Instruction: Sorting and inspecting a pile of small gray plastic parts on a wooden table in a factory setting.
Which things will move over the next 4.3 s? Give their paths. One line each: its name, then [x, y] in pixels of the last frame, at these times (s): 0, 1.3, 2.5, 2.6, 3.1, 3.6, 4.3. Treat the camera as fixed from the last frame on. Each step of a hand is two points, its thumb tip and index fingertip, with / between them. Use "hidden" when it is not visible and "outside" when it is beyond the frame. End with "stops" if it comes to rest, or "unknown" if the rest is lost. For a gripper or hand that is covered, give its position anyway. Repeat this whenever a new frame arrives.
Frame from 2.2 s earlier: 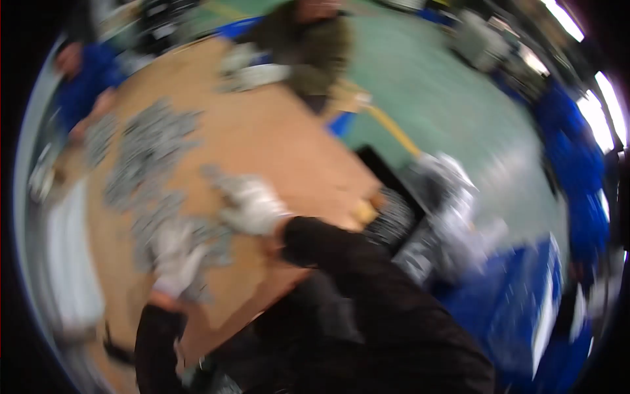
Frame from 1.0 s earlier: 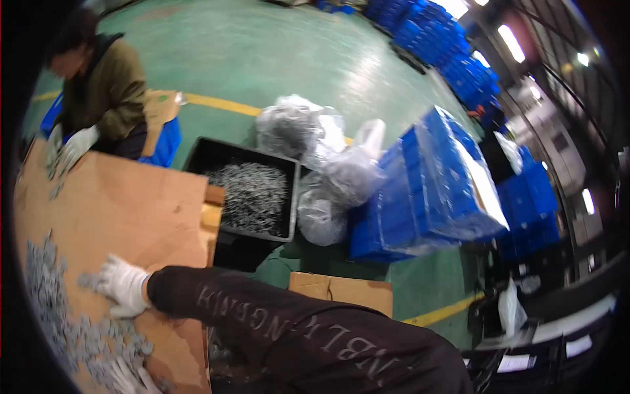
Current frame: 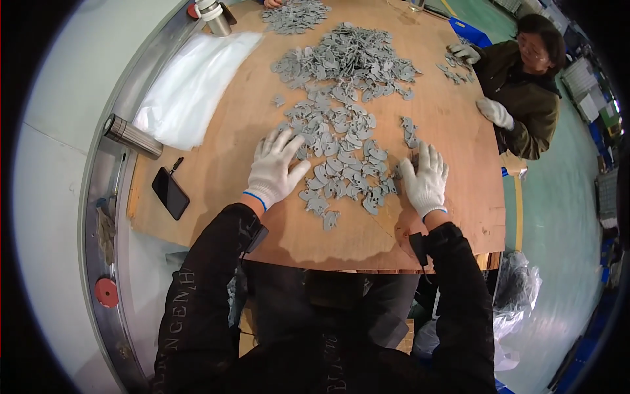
bunch of flat gray plastic parts: [346, 180] [319, 186] [316, 232] [316, 232] [316, 232] [369, 208] [353, 204]
left hand: [302, 162]/[298, 139] [312, 163]/[307, 135] [236, 115]/[256, 110] [180, 150]/[203, 144] [209, 137]/[216, 136] [347, 186]/[351, 164] [277, 190]/[276, 170]
right hand: [399, 164]/[418, 144] [375, 211]/[381, 180] [513, 201]/[510, 186] [492, 174]/[476, 170] [467, 166]/[465, 163] [376, 194]/[382, 173] [399, 227]/[404, 204]

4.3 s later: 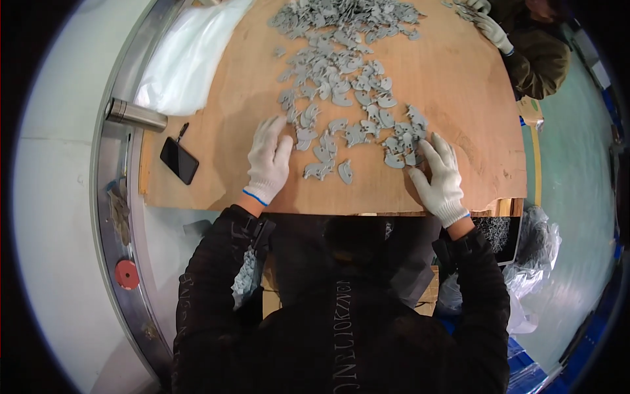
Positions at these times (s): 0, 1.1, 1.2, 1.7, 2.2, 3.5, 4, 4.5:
bunch of flat gray plastic parts: [366, 140] [373, 151] [373, 151] [373, 151] [373, 151] [366, 159] [359, 159] [357, 194]
left hand: [287, 138]/[284, 119] [265, 143]/[262, 126] [261, 144]/[259, 127] [263, 145]/[265, 129] [274, 146]/[277, 133] [324, 159]/[340, 141] [339, 160]/[354, 137] [345, 198]/[357, 179]
right hand: [417, 168]/[421, 144] [438, 155]/[438, 130] [454, 161]/[456, 136] [463, 164]/[466, 143] [459, 167]/[464, 151] [405, 150]/[406, 129] [377, 154]/[367, 125] [370, 197]/[356, 169]

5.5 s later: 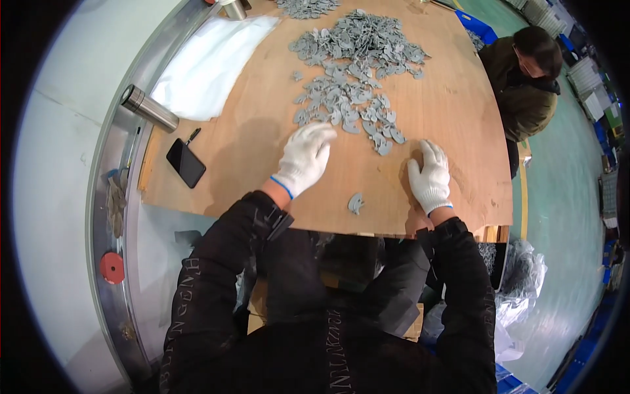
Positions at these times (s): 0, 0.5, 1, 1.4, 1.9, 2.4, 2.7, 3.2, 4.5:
handful of gray plastic parts and sprues: hidden [362, 66] [340, 81] [336, 86] [362, 125] [342, 137] [338, 143] [338, 162] [310, 154]
left hand: [325, 144]/[331, 135] [368, 75]/[362, 61] [337, 63]/[345, 63] [335, 77]/[343, 70] [358, 121]/[372, 109] [331, 128]/[343, 117] [319, 133]/[337, 120] [334, 159]/[346, 134] [295, 133]/[314, 135]
right hand: [418, 159]/[422, 143] [412, 147]/[419, 130] [411, 147]/[418, 129] [410, 145]/[417, 129] [411, 138]/[419, 123] [380, 125]/[387, 111] [357, 145]/[355, 130] [351, 145]/[347, 136] [369, 164]/[363, 151]

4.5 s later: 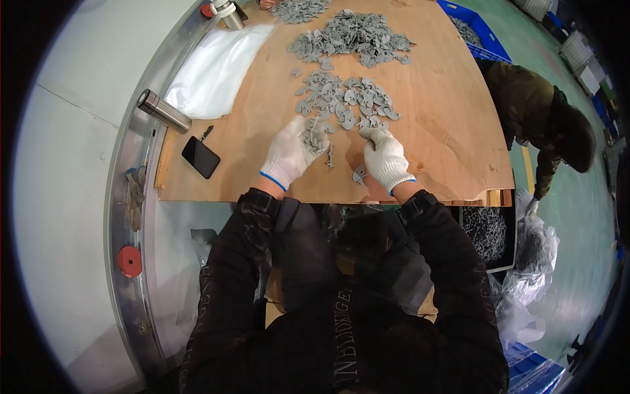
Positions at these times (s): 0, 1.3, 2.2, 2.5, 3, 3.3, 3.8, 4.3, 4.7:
handful of gray plastic parts and sprues: [315, 137] [394, 194] hidden hidden hidden hidden hidden hidden hidden
bunch of flat gray plastic parts: [352, 104] [352, 104] [352, 104] [352, 104] [351, 118] [351, 119] [363, 121] [369, 124] [361, 127]
left hand: [300, 119]/[317, 121] [391, 192]/[403, 170] [312, 128]/[315, 119] [330, 101]/[327, 89] [323, 119]/[319, 107] [319, 118]/[317, 109] [340, 123]/[342, 111] [330, 122]/[327, 103] [330, 126]/[324, 106]
right hand: [369, 142]/[363, 131] [397, 185]/[388, 170] [503, 263]/[506, 259] [514, 279]/[516, 276] [441, 164]/[442, 149] [390, 117]/[389, 104] [411, 128]/[403, 118] [409, 128]/[404, 122] [405, 123]/[400, 115]

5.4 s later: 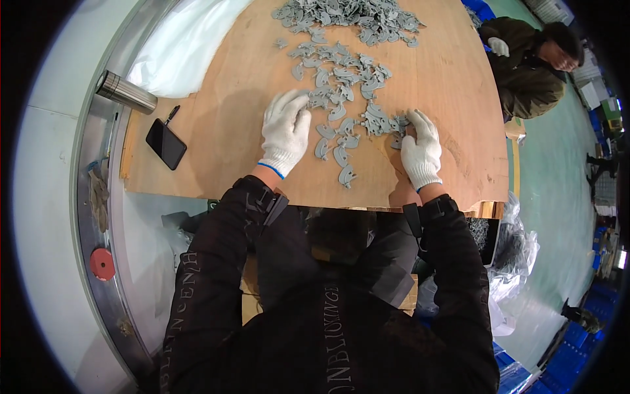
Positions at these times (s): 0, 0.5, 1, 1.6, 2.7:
bunch of flat gray plastic parts: [359, 126] [351, 136] [349, 204] [391, 257] hidden
left hand: [316, 118]/[312, 101] [344, 127]/[342, 103] [345, 184]/[357, 158] [340, 213]/[363, 195] [288, 100]/[286, 85]
right hand: [414, 135]/[410, 114] [366, 132]/[359, 107] [358, 192]/[351, 166] [345, 226]/[351, 203] [395, 162]/[397, 146]

